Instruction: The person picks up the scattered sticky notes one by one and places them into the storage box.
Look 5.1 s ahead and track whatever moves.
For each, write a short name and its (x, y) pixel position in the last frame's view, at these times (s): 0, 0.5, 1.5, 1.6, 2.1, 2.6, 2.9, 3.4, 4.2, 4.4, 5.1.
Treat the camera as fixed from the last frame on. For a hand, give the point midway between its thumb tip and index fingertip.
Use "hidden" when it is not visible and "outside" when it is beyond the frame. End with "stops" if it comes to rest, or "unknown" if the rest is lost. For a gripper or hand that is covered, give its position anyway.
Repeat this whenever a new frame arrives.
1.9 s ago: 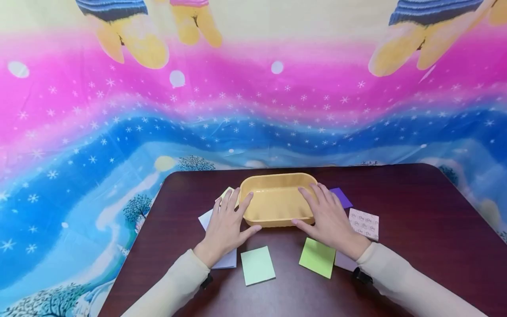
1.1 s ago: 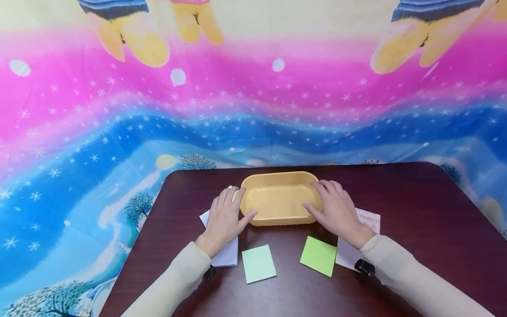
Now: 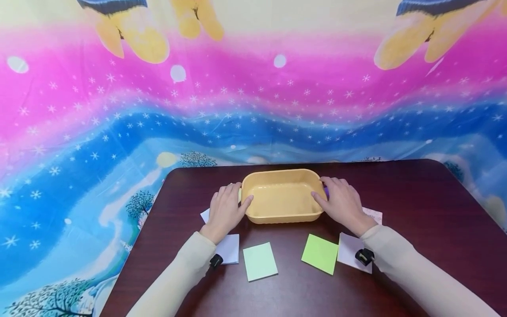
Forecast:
left hand: (249, 190) (248, 190) (245, 193) (245, 194) (245, 193) (245, 191) (245, 192) (247, 188) (250, 188) (254, 192) (265, 202)
right hand: (320, 186) (323, 187) (325, 188) (325, 188) (325, 190) (326, 191) (326, 191) (325, 188) (313, 190) (310, 194) (302, 209)

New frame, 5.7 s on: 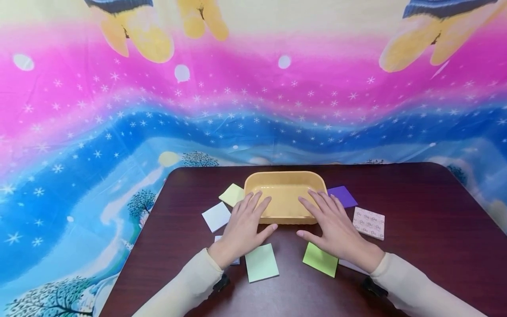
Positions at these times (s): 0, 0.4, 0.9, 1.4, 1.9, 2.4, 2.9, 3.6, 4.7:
left hand: (276, 212) (280, 216) (287, 217) (294, 220) (299, 220) (305, 221) (310, 221) (316, 222) (327, 223)
right hand: (301, 216) (302, 218) (307, 217) (315, 210) (320, 208) (328, 201) (335, 193) (343, 190) (341, 192)

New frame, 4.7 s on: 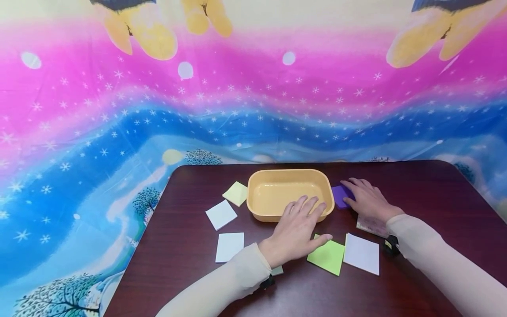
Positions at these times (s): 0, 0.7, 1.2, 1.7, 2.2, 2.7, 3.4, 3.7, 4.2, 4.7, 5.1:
dark purple sticky note pad: (344, 195) (344, 195) (345, 196) (349, 196) (351, 195) (354, 191) (356, 189) (357, 188) (356, 187) (350, 187) (347, 187)
left hand: (332, 221) (332, 221) (331, 222) (333, 220) (336, 218) (339, 217) (341, 214) (344, 214) (343, 212) (339, 209) (335, 206)
right hand: (346, 190) (346, 192) (348, 192) (355, 186) (359, 184) (360, 181) (364, 180) (366, 179) (365, 177) (360, 178) (357, 180)

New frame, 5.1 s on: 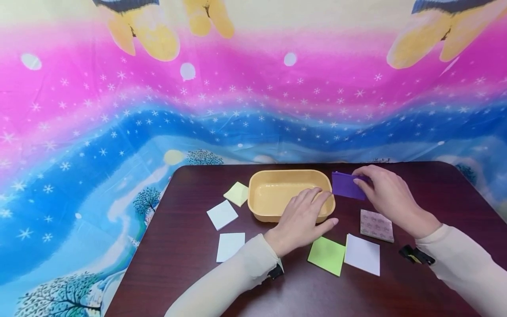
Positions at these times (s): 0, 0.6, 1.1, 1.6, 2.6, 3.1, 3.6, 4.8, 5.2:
dark purple sticky note pad: (348, 186) (340, 187) (330, 188) (323, 189) (314, 194) (312, 196) (306, 203) (303, 204) (301, 206)
left hand: (336, 206) (326, 204) (320, 202) (315, 202) (307, 200) (304, 199) stops
right hand: (358, 180) (349, 180) (340, 182) (333, 182) (324, 187) (320, 189) (314, 196) (310, 199) (307, 200)

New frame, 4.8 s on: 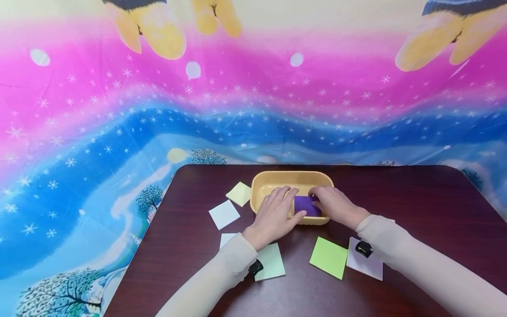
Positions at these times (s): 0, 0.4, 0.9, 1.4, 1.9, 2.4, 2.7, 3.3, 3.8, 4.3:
left hand: (304, 201) (304, 201) (304, 202) (304, 203) (300, 203) (295, 203) (292, 203) (284, 203) (275, 202) (267, 201)
right hand: (314, 201) (310, 201) (309, 201) (307, 201) (304, 202) (301, 204) (298, 205) (293, 208) (290, 213) (284, 217)

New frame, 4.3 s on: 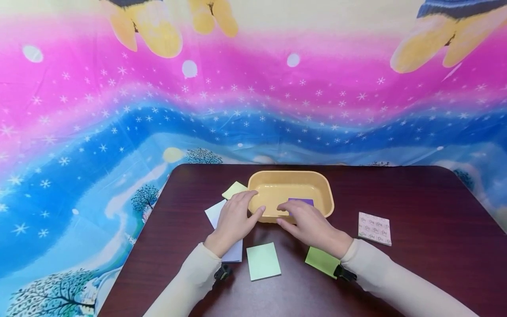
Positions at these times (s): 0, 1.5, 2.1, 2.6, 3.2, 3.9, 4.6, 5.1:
left hand: (263, 200) (246, 197) (239, 193) (241, 189) (237, 190) (237, 200) (238, 198) (239, 194)
right hand: (280, 216) (268, 213) (263, 212) (260, 212) (257, 211) stops

